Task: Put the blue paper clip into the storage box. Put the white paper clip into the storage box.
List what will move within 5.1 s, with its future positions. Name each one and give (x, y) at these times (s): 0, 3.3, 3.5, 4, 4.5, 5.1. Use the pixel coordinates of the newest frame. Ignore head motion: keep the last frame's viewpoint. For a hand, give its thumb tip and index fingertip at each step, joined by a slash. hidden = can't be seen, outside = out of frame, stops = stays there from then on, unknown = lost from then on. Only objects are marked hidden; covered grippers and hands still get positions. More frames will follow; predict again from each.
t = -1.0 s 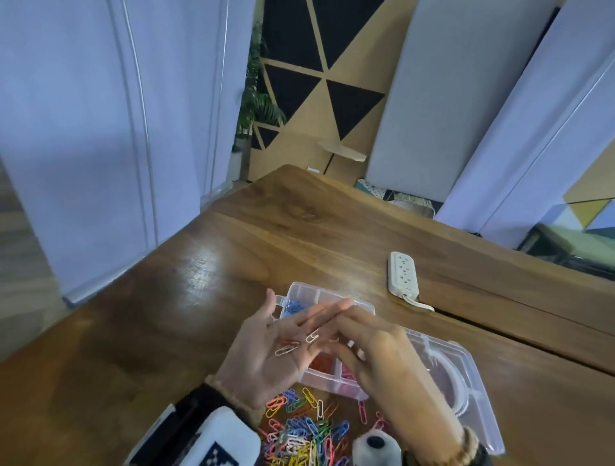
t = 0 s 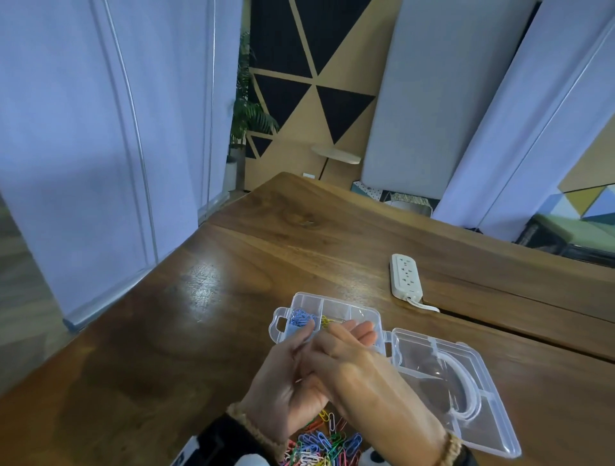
pile of colored paper clips: (322, 446) outside outside outside stops
small bunch of mixed paper clips: hidden hidden hidden outside (340, 359) (336, 389)
left hand: (317, 326)/(363, 335) outside/(319, 465) outside (316, 387)/(331, 367) (347, 362)/(373, 369) (340, 355)/(378, 356)
right hand: (309, 375)/(307, 380) outside outside outside (321, 372)/(317, 358) (357, 397)/(333, 373)

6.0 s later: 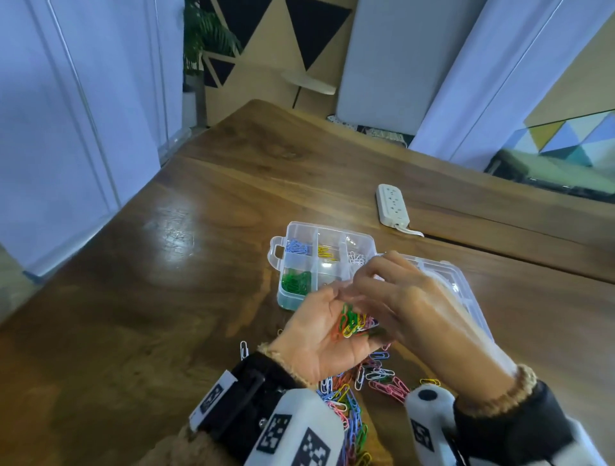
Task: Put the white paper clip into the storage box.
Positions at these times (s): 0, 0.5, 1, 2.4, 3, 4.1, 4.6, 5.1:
small bunch of mixed paper clips: (354, 321) (352, 325) (355, 321) (346, 326) (338, 329) (350, 322) (347, 322) (348, 316)
green paper clips: hidden hidden hidden hidden hidden (376, 324) (374, 318) (398, 272)
left hand: (363, 282)/(385, 291) (353, 272)/(376, 309) (359, 273)/(407, 293) (329, 257)/(371, 288) (338, 260)/(369, 287) (371, 289)/(389, 305) (373, 299)/(392, 300) (368, 293)/(401, 305)
right hand: (356, 306)/(339, 297) (360, 317)/(358, 308) (364, 303)/(370, 299) (344, 315)/(341, 306) (345, 316)/(339, 312) (371, 331)/(367, 323) (372, 328)/(371, 321) (394, 285)/(397, 275)

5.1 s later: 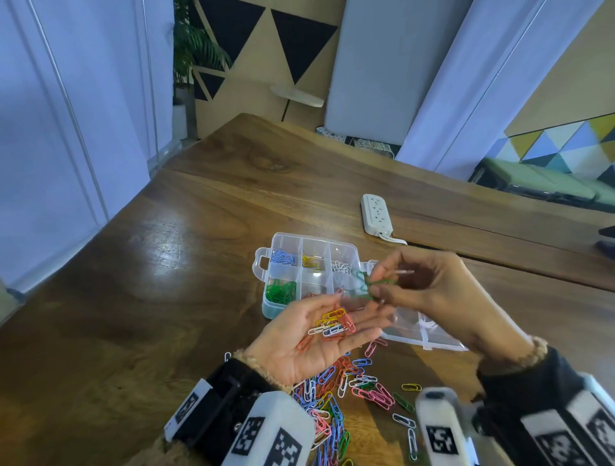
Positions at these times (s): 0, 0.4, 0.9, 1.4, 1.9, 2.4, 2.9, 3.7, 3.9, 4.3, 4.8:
small bunch of mixed paper clips: (329, 324) (328, 337) (329, 336) (334, 326) (333, 328) (290, 297) (306, 307) (305, 318) (305, 318) (298, 320) (266, 297)
green paper clips: (373, 280) (294, 280) hidden hidden hidden hidden hidden hidden hidden hidden hidden
yellow paper clips: hidden hidden hidden hidden hidden hidden hidden (302, 288) (300, 302) (300, 304) hidden
left hand: (347, 301)/(379, 311) (356, 322)/(377, 326) (344, 314)/(370, 327) (318, 279)/(372, 309) (337, 285)/(377, 309) (292, 267)/(329, 266) (279, 253)/(332, 269) (289, 256)/(338, 282) (286, 257)/(334, 278) (282, 259)/(328, 276) (250, 255)/(298, 257)
right hand: (370, 293)/(372, 283) (299, 272)/(294, 271) (301, 265)/(292, 266) (355, 315)/(347, 307) (351, 322)/(360, 315) (363, 272)/(359, 274) (307, 286)/(305, 278) (305, 290)/(302, 285) (302, 304)/(293, 296) (292, 315)/(288, 309) (328, 246)/(323, 246)

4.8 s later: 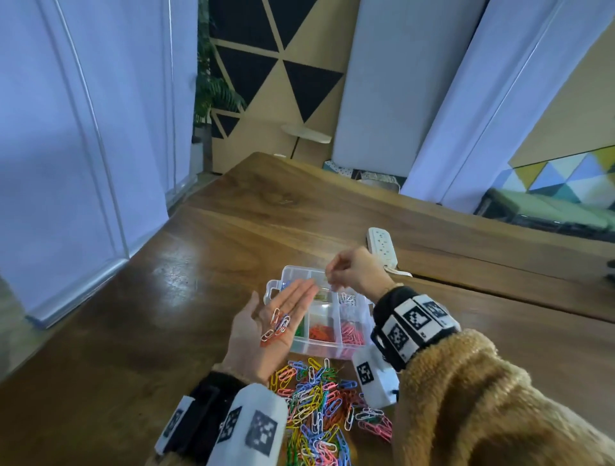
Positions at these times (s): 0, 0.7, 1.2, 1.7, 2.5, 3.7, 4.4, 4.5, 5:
small bunch of mixed paper clips: (276, 327) (289, 326) (299, 332) (295, 341) (294, 345) (295, 344) (292, 340) stops
white paper clips: hidden hidden hidden hidden (291, 337) (312, 322) (313, 314) (310, 315) (321, 291)
blue paper clip: (282, 327) (300, 326) (315, 326) hidden hidden (314, 337) (310, 331) stops
left hand: (262, 286)/(306, 288) (258, 281)/(324, 298) (278, 279)/(334, 310) (285, 283)/(341, 314) (282, 285)/(329, 299) (284, 282)/(340, 294) (290, 286)/(336, 298) stops
right hand: (335, 278)/(330, 278) (308, 324)/(296, 314) (316, 314)/(317, 308) (312, 327)/(308, 321) (294, 336)/(293, 328) (315, 317)/(312, 307) (317, 310)/(320, 304) (310, 313)/(314, 307) (321, 295)/(329, 290)

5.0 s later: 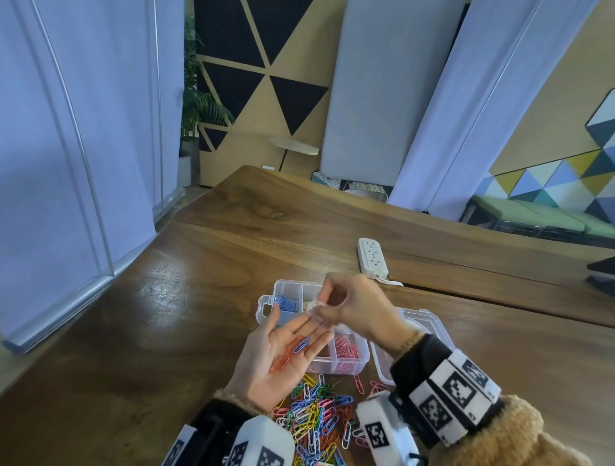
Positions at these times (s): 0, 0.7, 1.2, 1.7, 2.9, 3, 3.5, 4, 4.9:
small bunch of mixed paper clips: (285, 357) (278, 353) (280, 358) (275, 356) hidden hidden (310, 311) (312, 311) hidden
blue paper clip: (301, 345) (294, 337) (300, 342) (293, 334) hidden hidden hidden hidden hidden
left hand: (280, 304)/(324, 314) (250, 297)/(306, 306) (267, 297)/(323, 313) (260, 300)/(313, 314) (318, 265)/(319, 295) (317, 269)/(322, 297) (308, 267)/(326, 298) (308, 263)/(334, 302) (303, 257)/(329, 275)
right hand: (313, 311)/(322, 307) (330, 303)/(322, 301) (307, 330)/(305, 328) (295, 334)/(293, 328) (359, 280)/(354, 281) (361, 281)/(356, 282) (392, 288)/(384, 290) (389, 291)/(383, 293) (344, 417)/(321, 377)

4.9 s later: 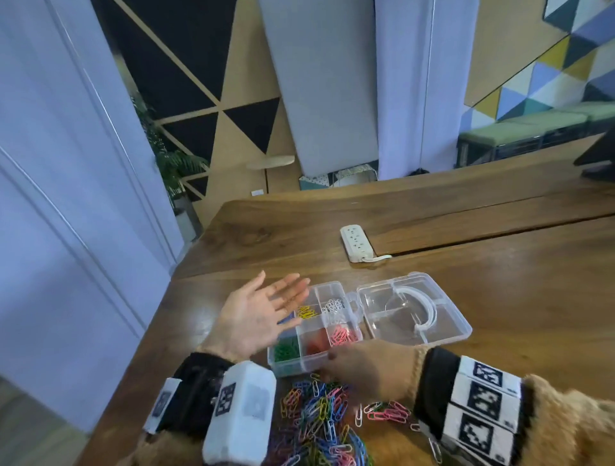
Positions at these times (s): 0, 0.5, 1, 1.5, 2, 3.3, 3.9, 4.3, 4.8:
bunch of yellow, blue and white paper clips: hidden (308, 396) (322, 361) (321, 333) (302, 329) (291, 336) (297, 339) stops
left hand: (268, 274)/(297, 280) (231, 302)/(254, 289) (223, 313)/(248, 295) (275, 300)/(303, 293) (295, 313)/(317, 307) (284, 311)/(313, 307) (265, 305)/(321, 307) (266, 307)/(321, 314) (271, 309)/(315, 310)
right hand: (346, 400)/(318, 372) (317, 404)/(296, 385) (324, 368)/(312, 363) (326, 341)/(311, 335) (305, 329)/(290, 323) (312, 305)/(302, 306) (294, 330)/(289, 328) (294, 337)/(291, 332) (297, 310)/(298, 302)

